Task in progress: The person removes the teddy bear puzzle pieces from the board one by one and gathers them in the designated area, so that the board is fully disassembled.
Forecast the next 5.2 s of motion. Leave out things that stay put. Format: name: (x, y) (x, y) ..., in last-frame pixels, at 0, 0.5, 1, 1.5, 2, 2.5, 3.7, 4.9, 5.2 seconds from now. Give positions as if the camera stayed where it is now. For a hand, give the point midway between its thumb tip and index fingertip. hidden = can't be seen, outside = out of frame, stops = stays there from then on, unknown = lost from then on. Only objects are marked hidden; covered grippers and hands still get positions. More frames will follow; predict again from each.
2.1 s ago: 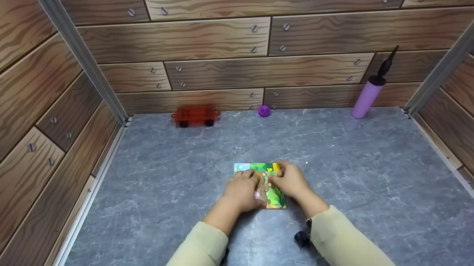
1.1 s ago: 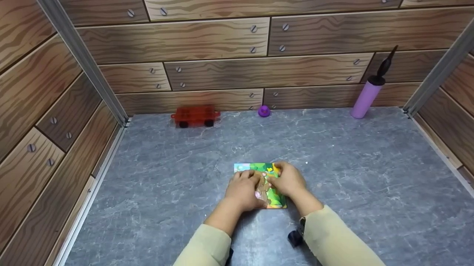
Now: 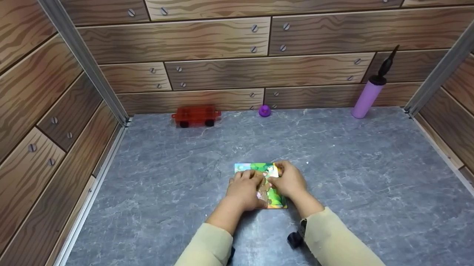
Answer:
green and yellow flower corner puzzle piece: (273, 170) (272, 170) (272, 170) (275, 168) (287, 158) stops
right hand: (278, 173) (283, 174) (282, 174) (285, 169) (297, 159) (299, 158) (300, 157) (276, 169) (272, 175)

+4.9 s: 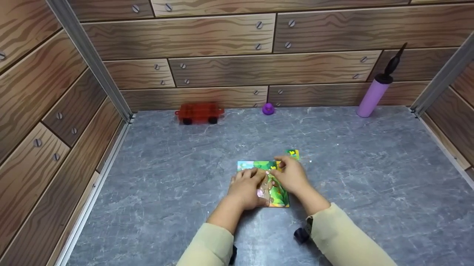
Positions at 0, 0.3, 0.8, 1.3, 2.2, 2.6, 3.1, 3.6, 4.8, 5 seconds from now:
left hand: (273, 188) (273, 189) (273, 189) (266, 187) stops
right hand: (279, 167) (274, 173) (273, 175) (273, 176) (273, 176) (273, 176) (272, 176) (273, 175) (275, 171) (275, 170)

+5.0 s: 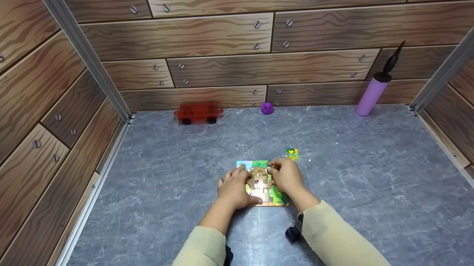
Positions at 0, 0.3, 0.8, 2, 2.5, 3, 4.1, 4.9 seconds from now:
brown bear head and green edge puzzle piece: (260, 167) (260, 167) (263, 165) (306, 146) (316, 151) stops
right hand: (274, 170) (275, 170) (278, 167) (321, 149) (330, 152) (330, 154) (329, 155) (326, 151)

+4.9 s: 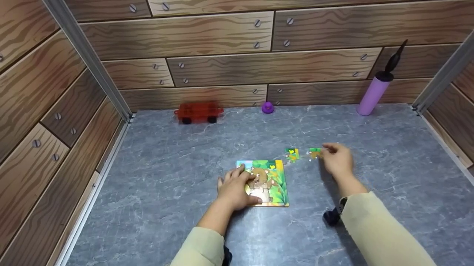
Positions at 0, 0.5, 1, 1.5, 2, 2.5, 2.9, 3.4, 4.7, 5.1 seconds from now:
right hand: (327, 151) (298, 154) (266, 165) (261, 168) (260, 173) stops

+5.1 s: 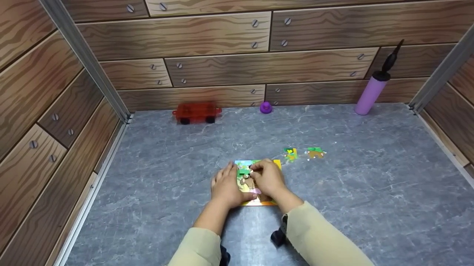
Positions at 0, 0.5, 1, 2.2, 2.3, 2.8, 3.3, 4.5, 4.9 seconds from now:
blue sky and green corner puzzle piece: (244, 168) (248, 166) (257, 159) (311, 141) (315, 141) (333, 145) (338, 148) (337, 151) (336, 152)
right hand: (257, 173) (261, 170) (269, 164) (322, 147) (327, 146) (345, 150) (348, 154) stops

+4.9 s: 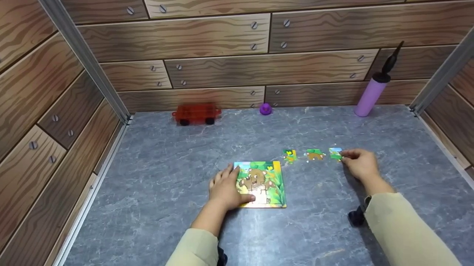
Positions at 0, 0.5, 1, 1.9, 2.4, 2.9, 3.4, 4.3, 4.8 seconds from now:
right hand: (346, 159) (324, 159) (292, 168) (281, 184) stops

